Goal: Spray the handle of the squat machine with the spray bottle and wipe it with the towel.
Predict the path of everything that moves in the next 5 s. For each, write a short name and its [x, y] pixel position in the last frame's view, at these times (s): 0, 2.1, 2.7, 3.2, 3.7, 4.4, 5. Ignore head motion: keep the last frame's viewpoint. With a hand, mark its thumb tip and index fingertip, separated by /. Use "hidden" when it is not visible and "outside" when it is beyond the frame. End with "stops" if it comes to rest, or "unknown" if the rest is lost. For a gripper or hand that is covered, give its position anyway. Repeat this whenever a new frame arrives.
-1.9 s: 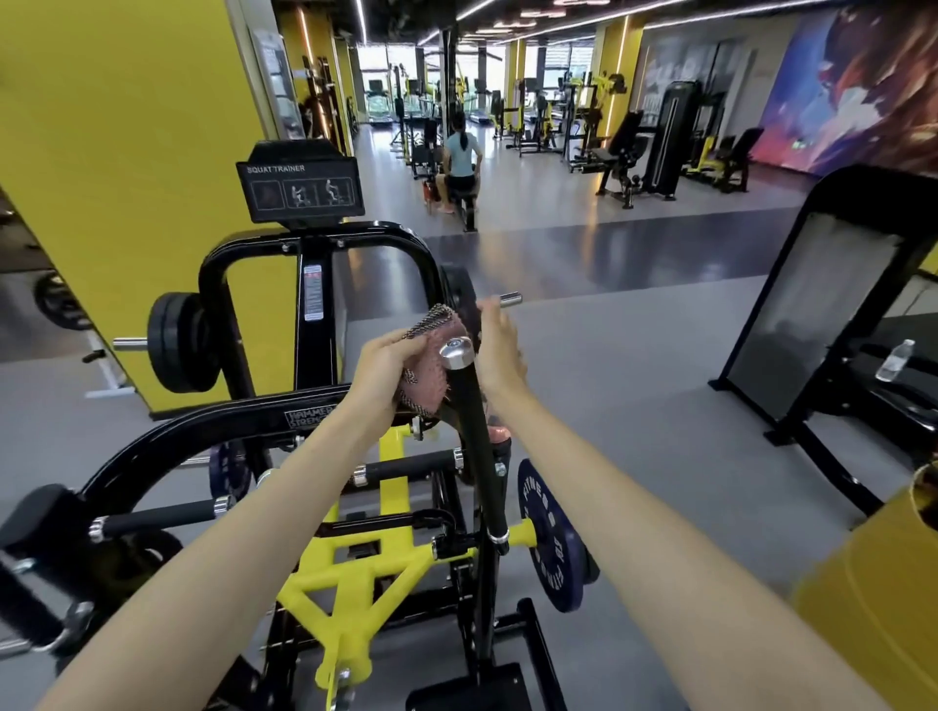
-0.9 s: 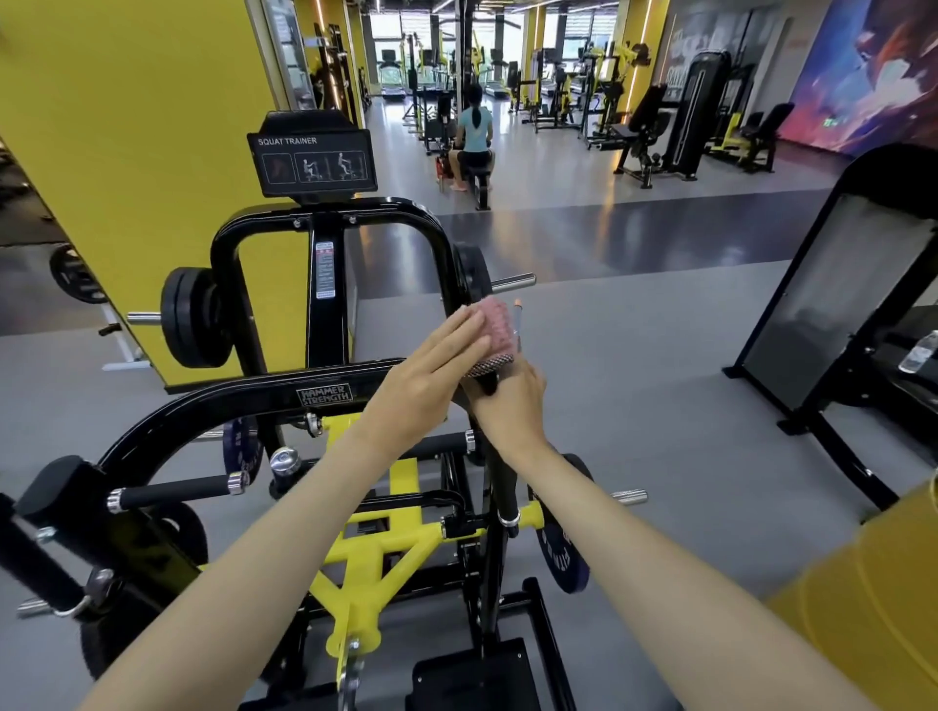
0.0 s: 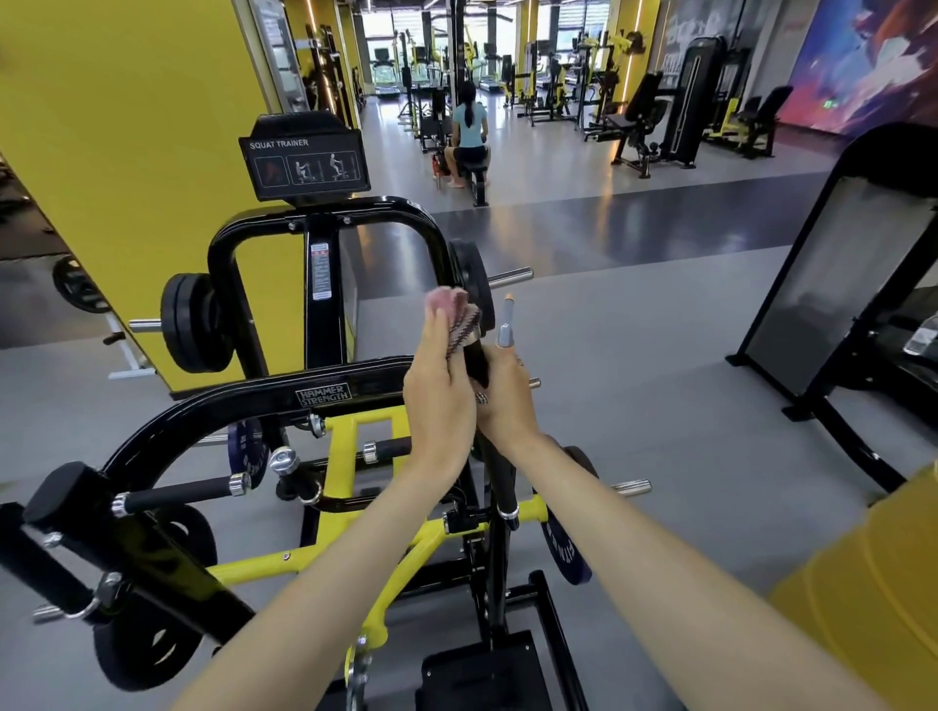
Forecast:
pink towel: [456, 318] hidden [520, 497] [512, 520] [507, 533] [532, 580] [532, 531]
right hand: [457, 373]/[459, 370] [525, 517]/[512, 518] [534, 536]/[516, 528] [530, 553]/[513, 544] [533, 541]/[518, 525] [523, 544]/[521, 563] [540, 523]/[545, 523]

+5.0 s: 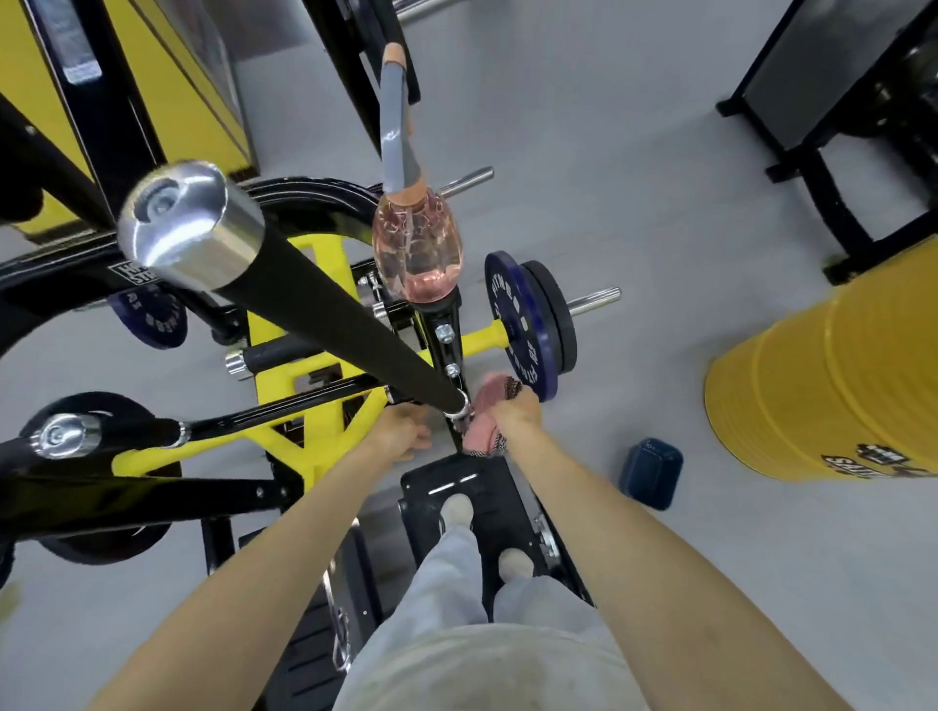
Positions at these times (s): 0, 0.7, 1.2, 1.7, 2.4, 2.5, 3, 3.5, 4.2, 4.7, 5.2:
pink towel: [488, 412] [475, 392] [465, 419] [463, 462] [434, 431] [443, 411] [437, 394] [461, 423] [394, 425] [330, 439] [362, 303]
left hand: [419, 427]/[429, 417] [435, 417]/[438, 412] [431, 420]/[445, 420] [466, 428]/[468, 439] [433, 423]/[434, 419] [435, 410]/[440, 397] [438, 400]/[443, 386] [455, 437]/[452, 422] [378, 435]/[382, 409] [324, 430]/[305, 408] [365, 329]/[364, 309]
right hand: [497, 405]/[503, 397] [478, 407]/[472, 394] [475, 419]/[459, 407] [460, 460]/[462, 442] [472, 404]/[460, 383] [470, 409]/[456, 391] [473, 416]/[446, 386] [482, 408]/[447, 383] [454, 442]/[437, 406] [410, 478]/[402, 453] [365, 417]/[379, 331]

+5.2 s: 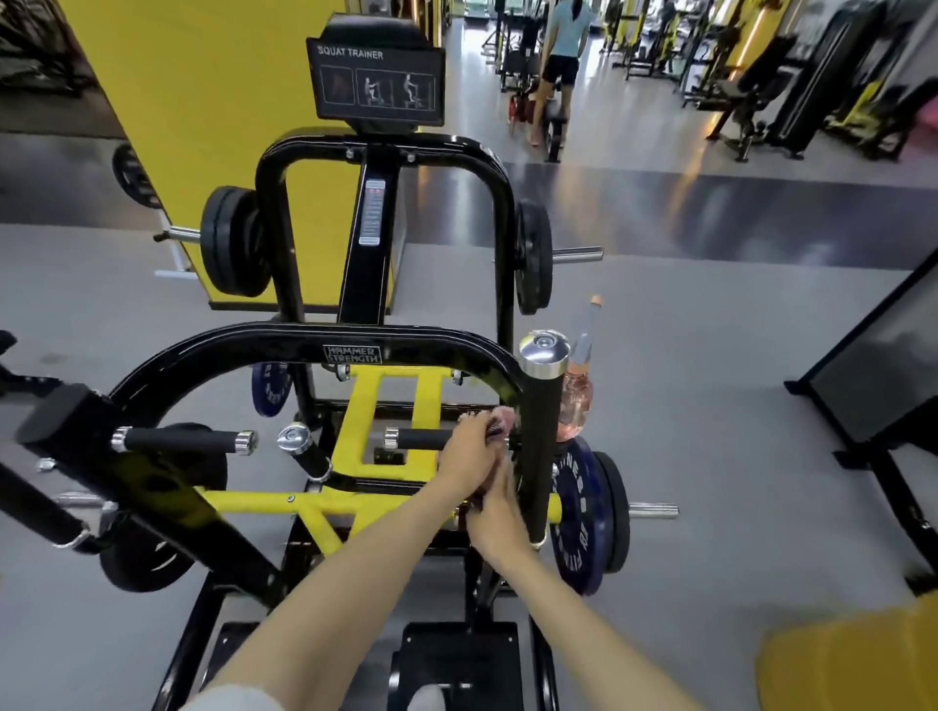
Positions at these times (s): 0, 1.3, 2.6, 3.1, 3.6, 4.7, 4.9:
pink towel: [500, 425] [415, 415] [492, 412] [471, 434] [403, 429] [499, 420] [501, 427]
left hand: [496, 444]/[498, 430] [399, 427]/[403, 420] [500, 401]/[493, 407] [477, 446]/[464, 428] [407, 418]/[398, 417] [491, 413]/[495, 423] [483, 441]/[498, 418]
right hand: [477, 508]/[510, 447] [489, 480]/[492, 425] [484, 475]/[512, 419] [487, 479]/[512, 417] [491, 482]/[510, 423] [490, 474]/[508, 418] [488, 462]/[500, 425]

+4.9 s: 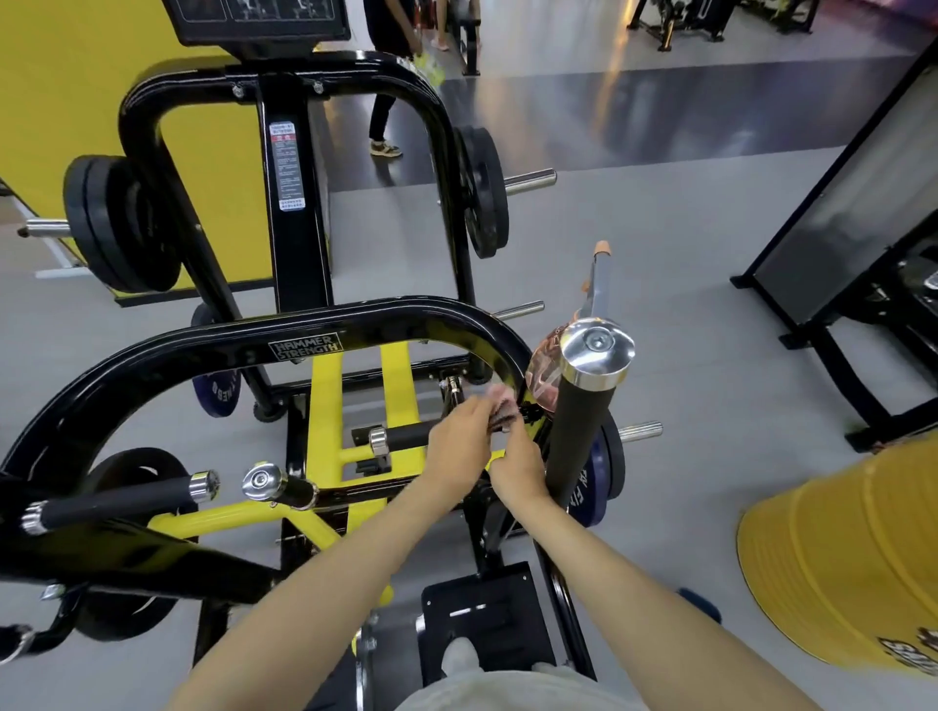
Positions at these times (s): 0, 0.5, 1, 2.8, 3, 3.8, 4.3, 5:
pink towel: [501, 406] [490, 445] [480, 441] hidden [487, 441] [406, 455] [363, 460] [400, 414]
left hand: [484, 426]/[495, 396] [483, 441]/[490, 432] [473, 438]/[482, 422] unknown
right hand: [497, 451]/[501, 406] [493, 453]/[501, 401] [497, 452]/[496, 404] [491, 449]/[501, 407] [489, 453]/[506, 396] [488, 466]/[500, 401] [441, 466]/[428, 406] [451, 468]/[415, 411]

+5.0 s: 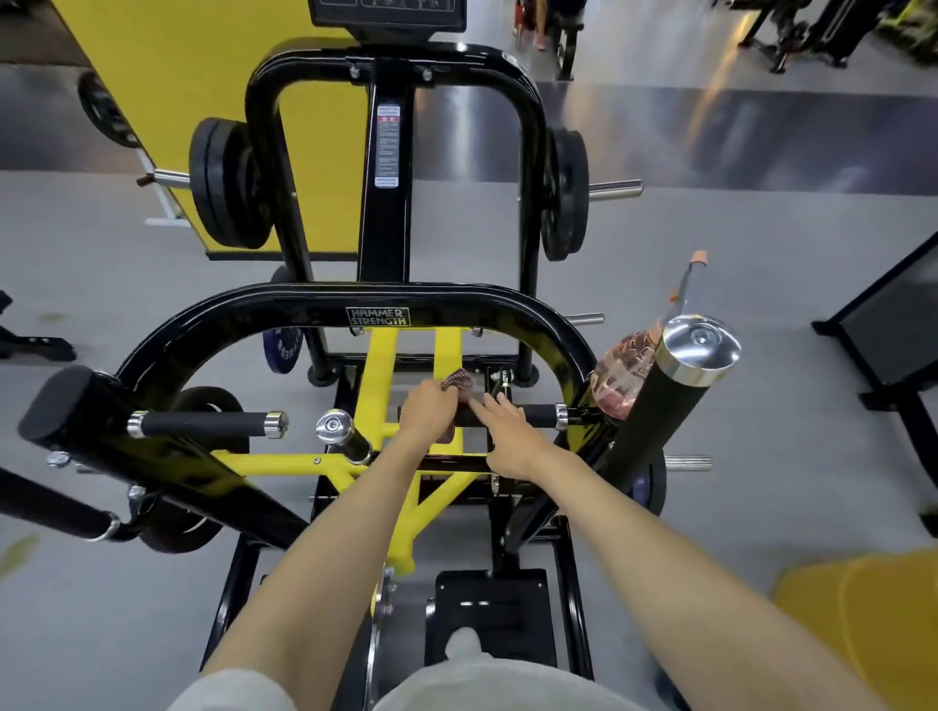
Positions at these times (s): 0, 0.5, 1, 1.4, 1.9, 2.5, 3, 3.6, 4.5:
pink towel: [459, 393] [440, 432] [439, 441] [433, 412] [479, 394] [578, 412] [572, 412] [535, 422] [551, 431]
left hand: [446, 390]/[449, 407] [433, 403]/[449, 416] [410, 427]/[430, 434] [420, 433]/[438, 403] [463, 410]/[486, 380] [559, 410]/[559, 409] [557, 416]/[567, 404] [550, 461]/[577, 445] [548, 429]/[567, 432]
right hand: [501, 452]/[475, 392] [505, 451]/[475, 393] [503, 453]/[476, 393] [503, 455]/[475, 393] [513, 464]/[505, 405] [540, 456]/[553, 415] [551, 462]/[583, 420] [555, 470]/[588, 408] [545, 471]/[554, 418]

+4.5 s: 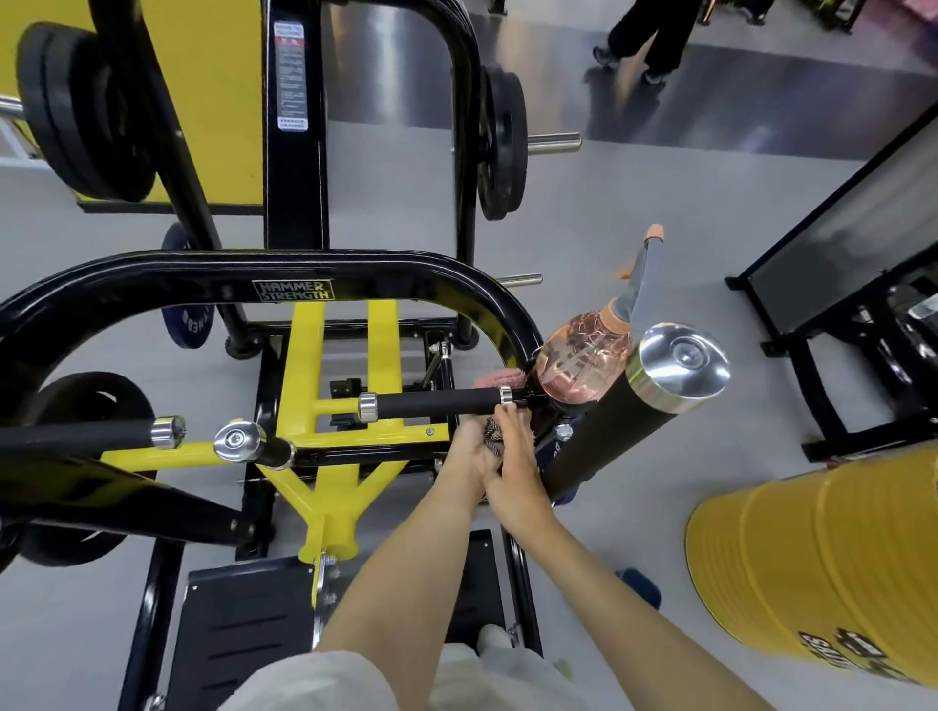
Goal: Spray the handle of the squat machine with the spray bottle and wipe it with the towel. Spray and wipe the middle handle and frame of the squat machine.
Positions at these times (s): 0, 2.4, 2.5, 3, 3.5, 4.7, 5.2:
pink towel: [495, 415] hidden hidden [415, 516] [379, 673] [381, 629] [414, 561]
clear pink spray bottle: [588, 352] hidden hidden [444, 455] [362, 629] [296, 646] [305, 591]

